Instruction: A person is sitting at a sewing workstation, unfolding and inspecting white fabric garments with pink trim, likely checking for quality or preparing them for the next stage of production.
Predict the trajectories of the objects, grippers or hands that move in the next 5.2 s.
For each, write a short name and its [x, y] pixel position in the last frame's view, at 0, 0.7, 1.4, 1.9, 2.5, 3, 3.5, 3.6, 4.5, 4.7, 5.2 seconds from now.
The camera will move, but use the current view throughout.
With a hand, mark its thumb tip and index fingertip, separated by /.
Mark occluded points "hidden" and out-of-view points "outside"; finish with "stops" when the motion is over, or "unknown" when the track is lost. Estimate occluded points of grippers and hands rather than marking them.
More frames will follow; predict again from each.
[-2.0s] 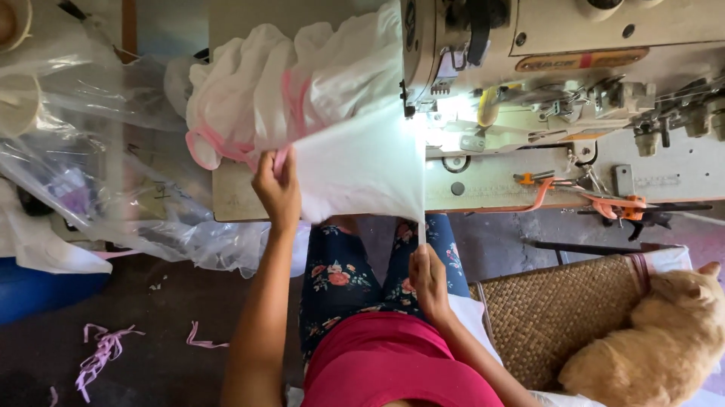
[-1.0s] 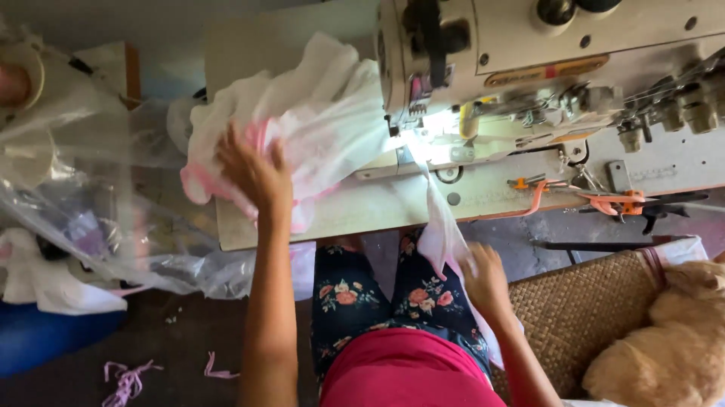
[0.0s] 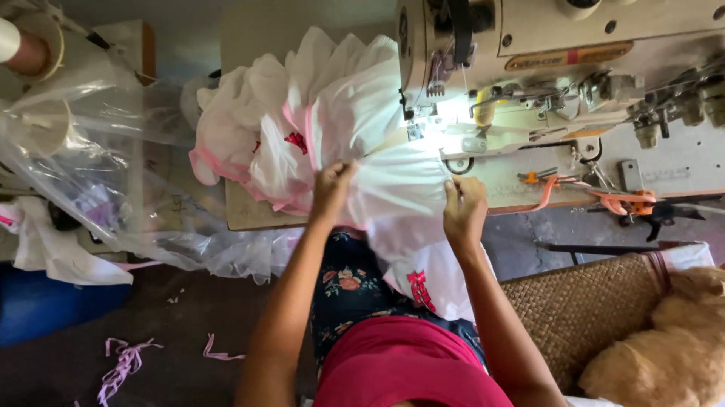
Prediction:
white garment with pink trim: [408, 215] [410, 228] [396, 211] [391, 171] [380, 141] [381, 149] [381, 142] [381, 142] [372, 115] [372, 102] [360, 111]
white garment with pink trim: hidden hidden hidden hidden hidden hidden hidden hidden [463, 281] [459, 265] [449, 245]
left hand: [358, 168]/[360, 177] [376, 166]/[367, 179] [370, 125]/[355, 136] [370, 90]/[350, 103] [387, 183]/[359, 166] [364, 145]/[352, 146] [364, 87]/[350, 86] [355, 93]/[337, 80] [364, 114]/[349, 114] [363, 88]/[347, 87] [357, 124]/[332, 107]
right hand: [447, 184]/[446, 184] [442, 236]/[432, 249] [426, 194]/[422, 205] [430, 209]/[422, 224] [423, 169]/[414, 181] [426, 187]/[416, 204] [426, 179]/[424, 199] [427, 173]/[421, 192] [432, 210]/[422, 239] [423, 196]/[421, 216] [449, 216]/[443, 236]

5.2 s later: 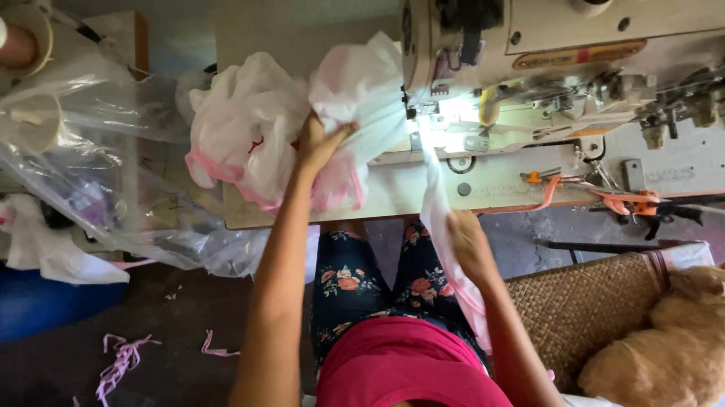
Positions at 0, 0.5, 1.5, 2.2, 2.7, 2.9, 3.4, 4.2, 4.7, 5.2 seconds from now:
white garment with pink trim: [357, 107] [352, 90] [352, 90] [352, 90] hidden hidden hidden hidden hidden hidden
white garment with pink trim: [447, 243] [470, 262] [397, 208] [402, 213] [383, 188] [387, 180] [377, 168] [371, 137] [370, 143] [363, 129]
left hand: [353, 118]/[328, 101] [438, 201]/[432, 179] [379, 112]/[368, 112] [379, 137]/[370, 125] [368, 72]/[348, 76] [369, 135]/[329, 112] [329, 155]/[326, 165] [329, 85]/[315, 74] [325, 201]/[321, 208] [303, 135]/[300, 146]
right hand: [447, 214]/[441, 234] [498, 272]/[495, 299] [444, 173]/[439, 174] [436, 222]/[426, 226] [422, 179]/[420, 196] [425, 161]/[420, 173] [433, 203]/[420, 216] [430, 166]/[427, 186] [434, 185]/[420, 198] [442, 242]/[431, 274]

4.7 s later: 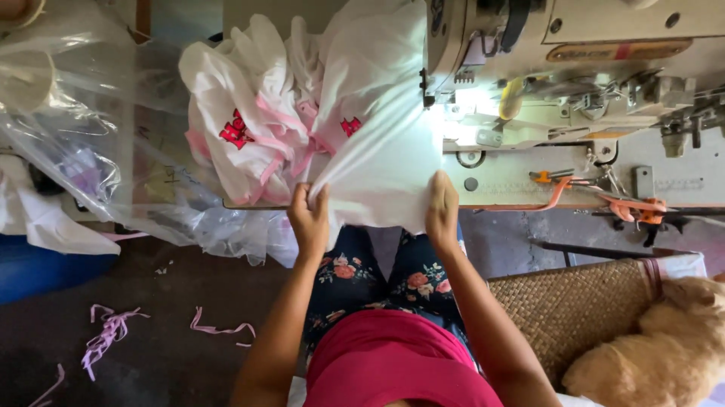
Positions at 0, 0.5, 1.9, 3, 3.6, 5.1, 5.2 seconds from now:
white garment with pink trim: [379, 130] [376, 113] [260, 120] stops
white garment with pink trim: hidden [488, 322] [468, 234] [408, 210] [398, 186] [378, 162] [377, 153]
left hand: [326, 188]/[321, 194] [308, 117]/[303, 129] [423, 213]/[414, 181] [358, 131]/[353, 140] [361, 106]/[351, 104] [296, 94]/[293, 106] [294, 78]/[289, 94]
right hand: [439, 178]/[423, 190] [444, 237]/[430, 269] [478, 301]/[478, 297] [451, 226]/[444, 231] [432, 197]/[423, 208] [435, 207]/[423, 224] [434, 198]/[425, 216]

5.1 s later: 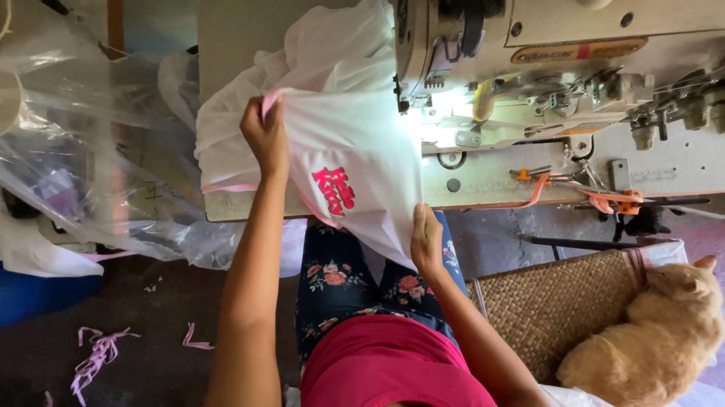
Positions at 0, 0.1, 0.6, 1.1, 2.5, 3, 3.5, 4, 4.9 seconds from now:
white garment with pink trim: [357, 164] [355, 154] [349, 115] [345, 139] [313, 107] stops
white garment with pink trim: hidden hidden hidden [470, 301] [447, 257] [392, 209] [382, 215] [380, 181] [383, 188]
left hand: [277, 100]/[275, 112] [274, 84]/[271, 100] [347, 202]/[316, 180] [294, 167]/[290, 181] [422, 198]/[415, 176] [338, 147]/[327, 152] [342, 155]/[334, 141] [336, 123]/[329, 119] [361, 104]/[350, 77]
right hand: [422, 206]/[411, 224] [420, 198]/[412, 217] [417, 157]/[407, 171] [423, 236]/[413, 256] [452, 308]/[451, 297] [429, 184]/[436, 184] [431, 227]/[424, 229] [422, 196]/[414, 206] [414, 186]/[406, 196]

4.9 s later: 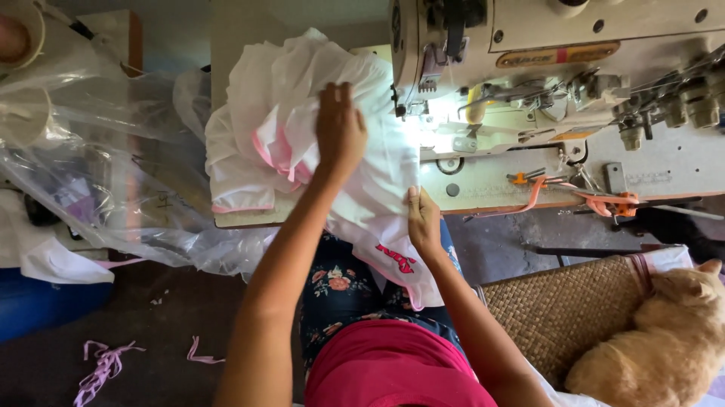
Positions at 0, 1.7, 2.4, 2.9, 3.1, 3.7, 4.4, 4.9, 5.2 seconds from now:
white garment with pink trim: [383, 192] [410, 209] [396, 194] [393, 189] [391, 189] [391, 189] [390, 187] [388, 194] [398, 200]
left hand: [360, 112]/[350, 87] [388, 95]/[389, 60] [395, 70]/[394, 60] [407, 75]/[405, 62] [406, 79]/[403, 55] [408, 72]/[404, 52] [398, 89]/[394, 48] [399, 85]/[402, 65] [405, 90]/[402, 49]
right hand: [413, 190]/[405, 201] outside [414, 195]/[406, 206] [417, 196]/[408, 210] [419, 193]/[414, 212] [421, 192]/[416, 209] [419, 193]/[418, 214] [417, 190]/[414, 209] [440, 178]/[415, 189]

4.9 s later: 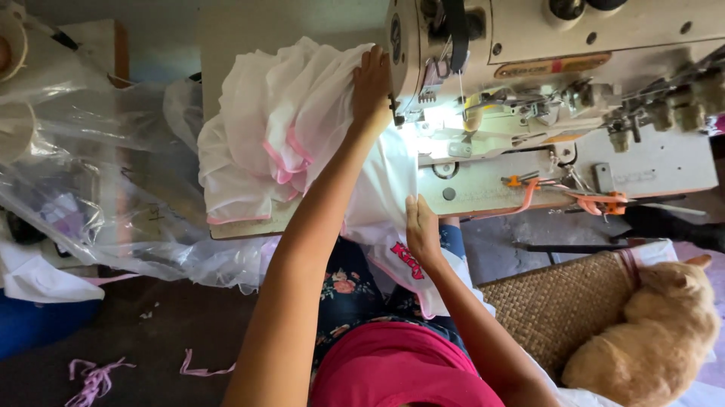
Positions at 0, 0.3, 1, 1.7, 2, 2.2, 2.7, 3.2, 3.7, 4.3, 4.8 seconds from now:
white garment with pink trim: [383, 201] [393, 207] [384, 195] [373, 183] [367, 200] [365, 195] [360, 178] [352, 153] [354, 137] [352, 143] [341, 116]
left hand: [391, 92]/[394, 72] [397, 96]/[393, 55] [391, 84]/[403, 61] [358, 198]/[318, 168] [306, 210]/[302, 216] [299, 186]/[295, 193] [290, 122]/[283, 131] [282, 53]/[273, 78] [335, 226]/[326, 221] [287, 159]/[284, 168] [282, 93]/[279, 103]
right hand: [412, 197]/[409, 216] [434, 185]/[410, 195] [414, 200]/[406, 221] [411, 174]/[405, 176] [424, 222]/[416, 234] [431, 246]/[424, 263] [430, 247]/[422, 265] [417, 209]/[412, 229] [415, 168]/[408, 173] [429, 265]/[422, 296] [413, 205]/[406, 238]

